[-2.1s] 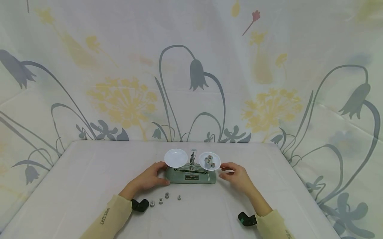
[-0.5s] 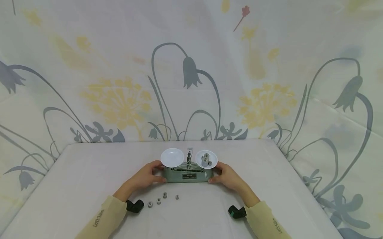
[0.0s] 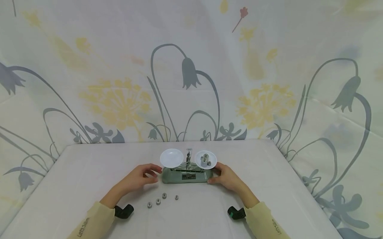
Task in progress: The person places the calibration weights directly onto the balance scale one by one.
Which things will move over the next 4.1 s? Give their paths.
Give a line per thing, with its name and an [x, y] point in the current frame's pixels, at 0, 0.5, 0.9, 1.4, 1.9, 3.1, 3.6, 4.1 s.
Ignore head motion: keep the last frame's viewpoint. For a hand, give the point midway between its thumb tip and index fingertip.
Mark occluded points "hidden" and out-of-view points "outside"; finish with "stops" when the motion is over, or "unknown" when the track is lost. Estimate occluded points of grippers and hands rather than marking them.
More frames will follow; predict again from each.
left hand: [162, 175] [155, 187] [156, 196] [155, 201] stops

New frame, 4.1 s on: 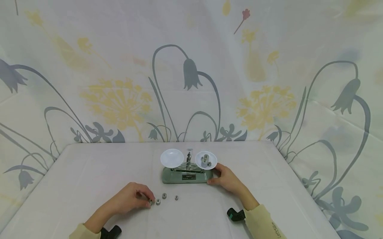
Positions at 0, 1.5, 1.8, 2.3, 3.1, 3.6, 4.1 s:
small steel calibration weight: [150, 202] [151, 178] [154, 171] [162, 163] [171, 158] [175, 157] [175, 158]
left hand: [154, 202] [155, 178] [158, 172] [165, 163] [174, 158] [179, 158] [178, 158]

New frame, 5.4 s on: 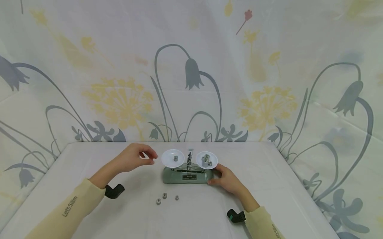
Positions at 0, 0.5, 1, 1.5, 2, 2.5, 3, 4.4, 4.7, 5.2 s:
small steel calibration weight: [159, 201] [159, 201] [159, 201] [159, 201] [159, 201] [158, 202] [159, 201] [156, 187] [155, 183] [154, 174]
left hand: [158, 160] [154, 172] [156, 184] [161, 192] [162, 199] [162, 201] [162, 201] [158, 186] [158, 183] [157, 173]

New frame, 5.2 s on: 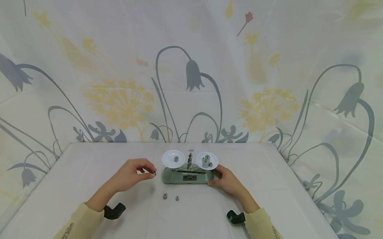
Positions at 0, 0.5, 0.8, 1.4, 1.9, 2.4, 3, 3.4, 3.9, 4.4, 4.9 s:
small steel calibration weight: [154, 174] [162, 168] [167, 165] [175, 162] stops
left hand: [158, 174] [165, 168] [170, 165] [178, 161] [179, 160] [180, 161] [179, 161] [179, 161] [174, 159] [163, 158] [159, 167]

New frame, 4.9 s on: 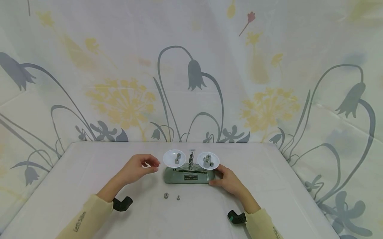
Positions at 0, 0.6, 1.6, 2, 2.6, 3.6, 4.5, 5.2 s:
small steel calibration weight: [166, 195] [166, 195] [166, 195] [166, 195] [167, 194] [163, 186] [159, 177] [158, 170]
left hand: [160, 167] [164, 182] [171, 193] [171, 196] [170, 195] [166, 186] [162, 177] [161, 171]

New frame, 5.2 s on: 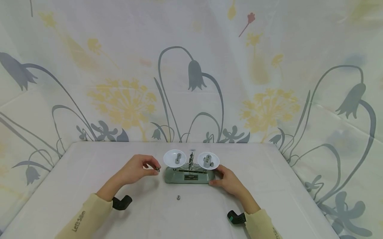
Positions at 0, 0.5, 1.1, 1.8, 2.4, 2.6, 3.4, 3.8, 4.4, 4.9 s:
small steel calibration weight: [158, 170] [160, 165] [165, 161] [171, 161] stops
left hand: [161, 171] [163, 166] [168, 162] [174, 162] [175, 162] [176, 162] [169, 159] [162, 165] [164, 180] [170, 189]

